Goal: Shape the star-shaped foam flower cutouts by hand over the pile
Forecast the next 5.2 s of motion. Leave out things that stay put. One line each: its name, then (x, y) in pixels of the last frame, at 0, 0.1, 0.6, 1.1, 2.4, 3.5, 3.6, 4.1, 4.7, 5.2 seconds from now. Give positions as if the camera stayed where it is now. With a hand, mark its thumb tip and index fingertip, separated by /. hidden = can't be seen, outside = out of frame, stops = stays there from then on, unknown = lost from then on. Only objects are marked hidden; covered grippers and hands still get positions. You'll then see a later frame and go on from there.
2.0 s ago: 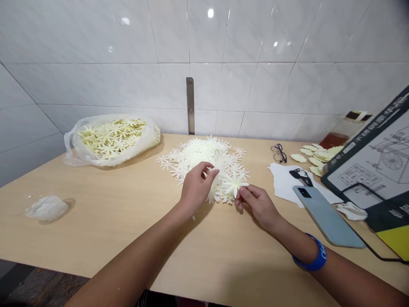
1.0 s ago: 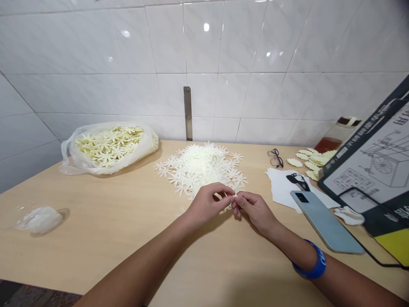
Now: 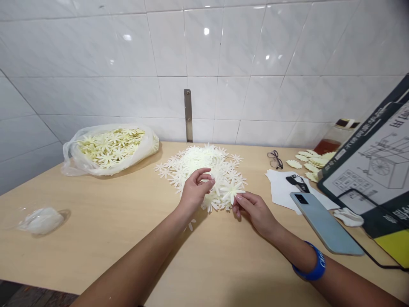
stack of cream flower cutouts: (231, 193) (231, 194) (232, 194) (236, 202) (237, 187) (237, 200) (236, 200) (232, 198) (207, 179) (211, 182)
left hand: (217, 182)/(212, 173) (216, 182)/(213, 176) (217, 183)/(215, 178) (235, 200)/(239, 201) (212, 175)/(206, 190) (236, 201)/(243, 202) (234, 197)/(240, 199) (232, 192)/(232, 198) (205, 173)/(203, 180) (208, 178)/(205, 184)
right hand: (235, 196)/(235, 208) (235, 196)/(235, 210) (235, 198)/(236, 212) (237, 199)/(237, 213) (240, 194)/(238, 206) (239, 200)/(239, 214) (238, 199)/(239, 214) (237, 198)/(236, 211) (238, 197)/(238, 213) (239, 191)/(238, 198)

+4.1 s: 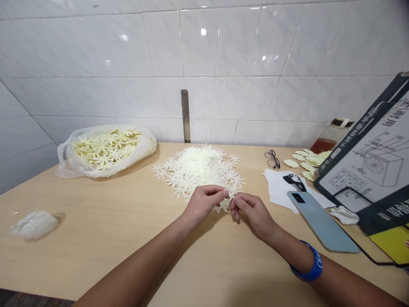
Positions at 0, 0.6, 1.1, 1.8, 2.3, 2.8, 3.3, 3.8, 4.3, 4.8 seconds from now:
stack of cream flower cutouts: (229, 198) (204, 180) (208, 182) (216, 183) (224, 197) (227, 198) (227, 199) (225, 201) (225, 199) (222, 204)
left hand: (230, 193)/(229, 198) (202, 173)/(200, 180) (205, 178)/(203, 184) (213, 178)/(212, 193) (222, 186)/(215, 199) (224, 189)/(218, 202) (229, 195)/(223, 204) (225, 191)/(217, 206) (223, 192)/(219, 203) (212, 182)/(209, 197)
right hand: (234, 198)/(233, 211) (235, 197)/(235, 213) (236, 192)/(235, 198) (235, 190)/(235, 182) (232, 195)/(230, 203) (232, 196)/(233, 204) (229, 197)/(233, 205) (228, 198)/(231, 206) (229, 195)/(230, 203) (230, 195)/(230, 204)

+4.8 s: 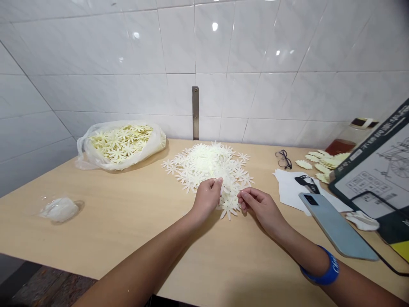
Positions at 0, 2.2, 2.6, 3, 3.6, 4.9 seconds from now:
stack of cream flower cutouts: hidden hidden (124, 136) (248, 196) (250, 192) (245, 194)
single white flower cutout: (193, 223) (193, 223) (193, 223) (193, 223) (188, 207) hidden
left hand: (222, 179)/(219, 193) (128, 152)/(126, 149) (129, 134)/(129, 137) (244, 194)/(243, 195) (192, 204)/(188, 210) (239, 194)/(244, 196)

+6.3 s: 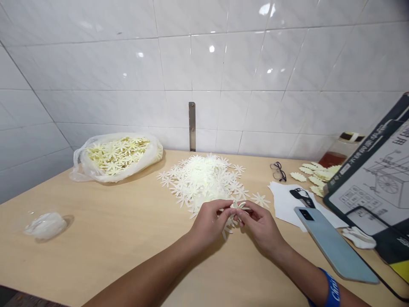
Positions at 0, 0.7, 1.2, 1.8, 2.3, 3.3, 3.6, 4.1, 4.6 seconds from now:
stack of cream flower cutouts: (237, 207) (232, 202) (236, 206) (234, 213) (233, 212) (236, 196) (235, 198) (231, 204) (235, 213)
left hand: (234, 208)/(240, 215) (226, 202)/(229, 204) (232, 208)/(239, 205) (235, 211)/(234, 214) (235, 204)/(230, 210) (215, 190)/(215, 191) (223, 195)/(217, 200) (218, 195)/(222, 186) (233, 211)/(239, 213)
right hand: (236, 209)/(236, 213) (239, 204)/(238, 205) (237, 208)/(234, 216) (235, 217)/(235, 227) (235, 216)/(235, 225) (240, 205)/(239, 213) (238, 206)/(238, 215) (237, 209)/(238, 217) (236, 214)/(236, 223)

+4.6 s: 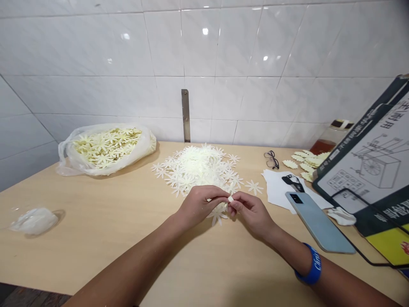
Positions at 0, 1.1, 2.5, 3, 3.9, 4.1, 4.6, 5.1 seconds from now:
stack of cream flower cutouts: (230, 200) (227, 192) (228, 198) (228, 191) (232, 184) (233, 185) (228, 185) (228, 189)
single white flower cutout: hidden hidden hidden hidden (205, 176) (206, 182) (209, 186) hidden
left hand: (227, 198)/(233, 199) (226, 192)/(226, 194) (225, 202)/(221, 203) (225, 196)/(225, 200) (204, 177)/(201, 179) (205, 180)/(204, 178) (210, 181)/(210, 188) (222, 192)/(229, 187)
right hand: (231, 201)/(231, 210) (232, 197)/(232, 207) (227, 200)/(230, 207) (225, 198)/(227, 203) (231, 192)/(232, 195) (232, 191)/(233, 196) (230, 192)/(232, 198) (229, 193)/(232, 201)

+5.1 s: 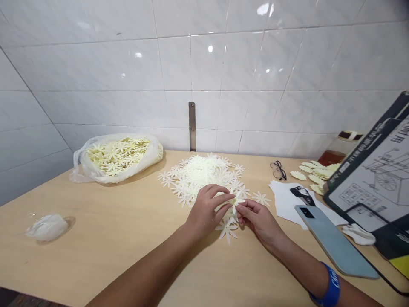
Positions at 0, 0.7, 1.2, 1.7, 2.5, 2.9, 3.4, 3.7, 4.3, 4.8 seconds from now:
stack of cream flower cutouts: (236, 200) (234, 212) (233, 210) (233, 211) (234, 211) (231, 210) (230, 203) (235, 197) (235, 197) (236, 210)
left hand: (230, 203)/(237, 199) (232, 210)/(237, 210) (233, 207)/(234, 211) (232, 208)/(232, 212) (236, 211)/(231, 212) (229, 206)/(229, 209) (212, 190)/(207, 188) (205, 189)/(209, 189) (221, 195)/(221, 187) (235, 212)/(237, 209)

